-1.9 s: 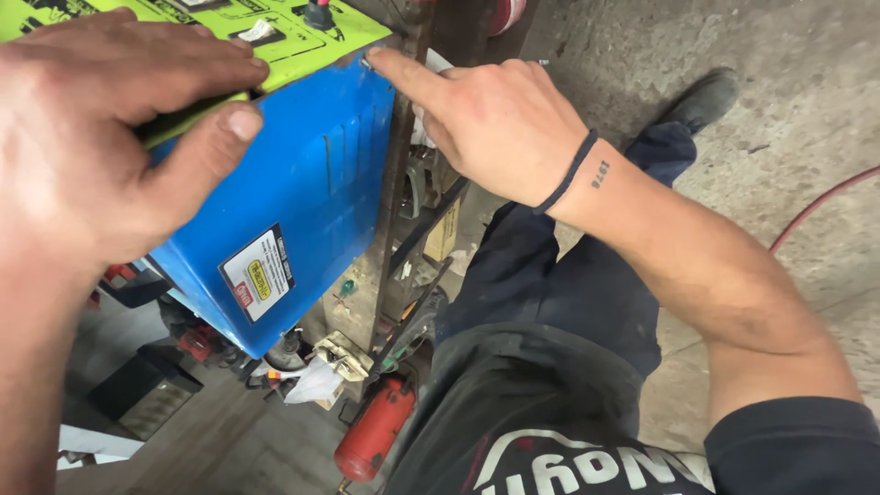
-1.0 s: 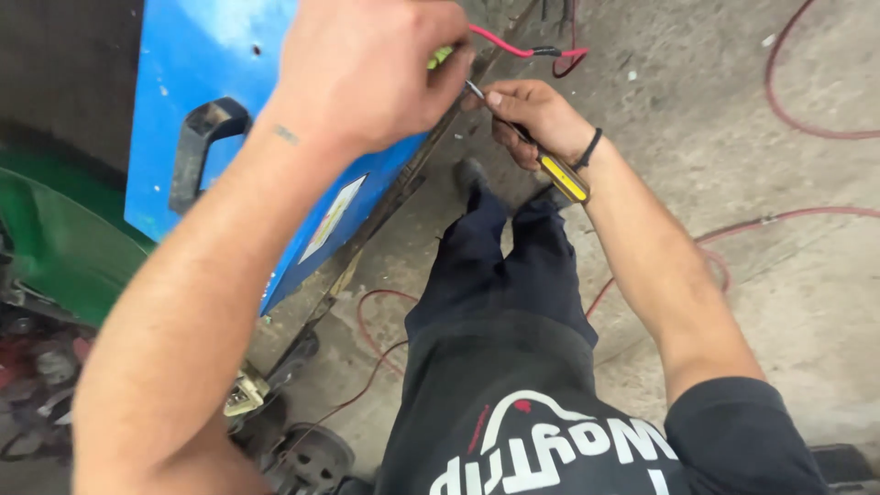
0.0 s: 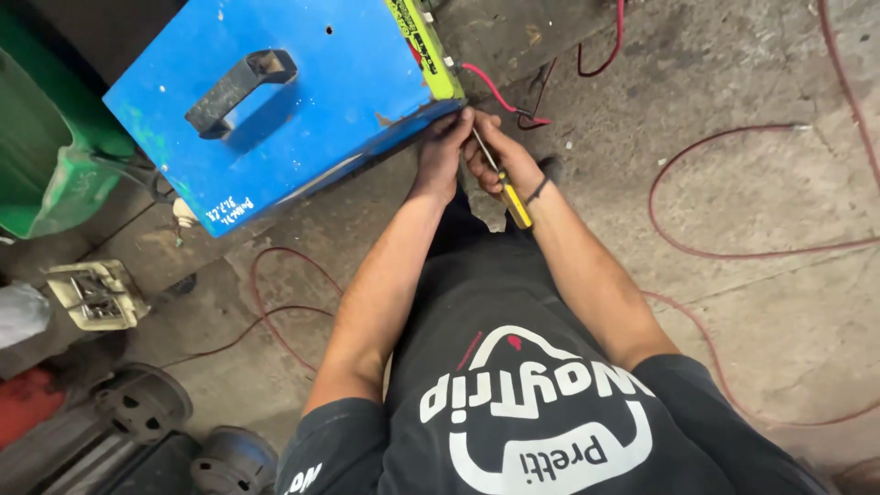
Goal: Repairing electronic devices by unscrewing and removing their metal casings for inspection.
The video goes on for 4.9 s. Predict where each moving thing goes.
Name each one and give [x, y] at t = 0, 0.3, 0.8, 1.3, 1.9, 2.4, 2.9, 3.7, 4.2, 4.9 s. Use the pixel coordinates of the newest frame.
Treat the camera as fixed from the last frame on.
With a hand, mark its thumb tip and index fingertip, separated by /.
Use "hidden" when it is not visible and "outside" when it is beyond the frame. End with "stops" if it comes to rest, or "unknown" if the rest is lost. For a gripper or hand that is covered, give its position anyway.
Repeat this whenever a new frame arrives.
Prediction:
yellow and black screwdriver: [503, 180] [499, 179] [498, 175] [501, 170] [497, 171] [496, 163] [493, 160] [504, 147] [497, 168] [510, 159]
left hand: [480, 102]/[492, 112] [473, 104]/[490, 111] [486, 134]/[505, 148] [487, 128]/[502, 147] [491, 133]/[517, 148] [446, 185]/[467, 159] outside outside outside outside
right hand: [488, 123]/[468, 151] [504, 212]/[513, 183] [509, 207]/[515, 185] [516, 209]/[517, 192] [532, 201]/[508, 191] [502, 193]/[510, 163] [509, 180]/[501, 165] [509, 161]/[508, 147] [518, 168]/[486, 170] [516, 160]/[508, 158]

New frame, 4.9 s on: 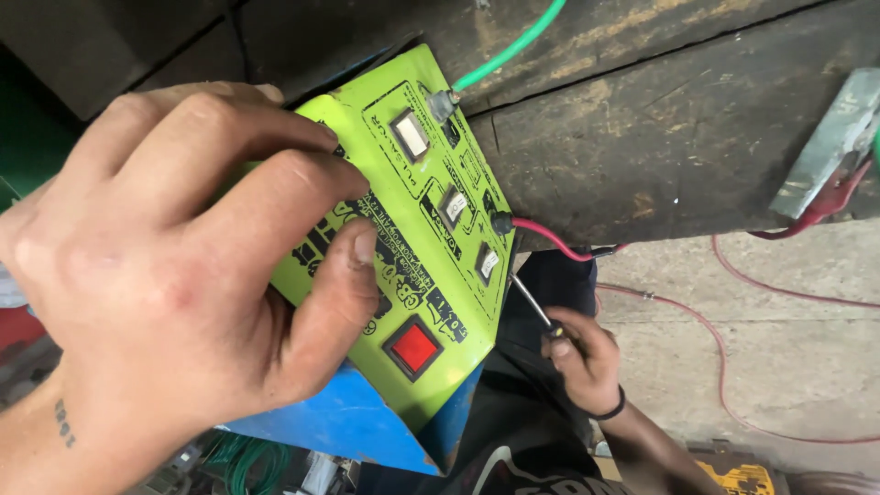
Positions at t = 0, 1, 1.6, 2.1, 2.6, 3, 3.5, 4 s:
yellow and black screwdriver: [551, 326] [545, 338] [555, 325] [570, 330] [567, 315] [563, 315] [572, 316] [562, 320]
left hand: [357, 202]/[335, 183] [517, 424]/[523, 361] [542, 421]/[520, 382] [551, 433]/[531, 432] [527, 283]/[557, 279] [531, 267]/[555, 264] [542, 284]/[577, 291] [539, 276]/[568, 291]
right hand: [558, 342]/[551, 313] [558, 397]/[554, 344] [569, 348]/[555, 306] [589, 335]/[568, 313] [592, 311]/[575, 293] [547, 355]/[590, 313] [613, 334]/[563, 327] [600, 351]/[551, 332]

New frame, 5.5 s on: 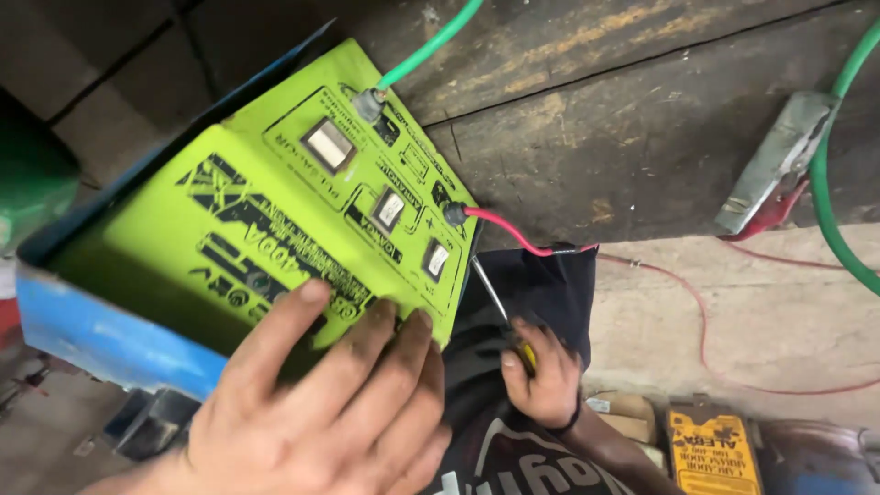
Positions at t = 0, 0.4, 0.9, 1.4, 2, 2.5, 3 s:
yellow and black screwdriver: [507, 323] [494, 312] [491, 323] [512, 291] [514, 298] [506, 310] [518, 280]
left hand: [446, 411]/[431, 350] [450, 439]/[424, 377] [438, 401]/[460, 296] [449, 384]/[460, 321] [437, 403]/[418, 361] [465, 339]/[468, 307] [452, 393]/[451, 322]
right hand: [508, 355]/[521, 325] [493, 344]/[503, 312] [481, 357]/[494, 302] [514, 323]/[514, 284] [515, 325]/[518, 290] [504, 341]/[510, 300] [540, 304]/[517, 286]

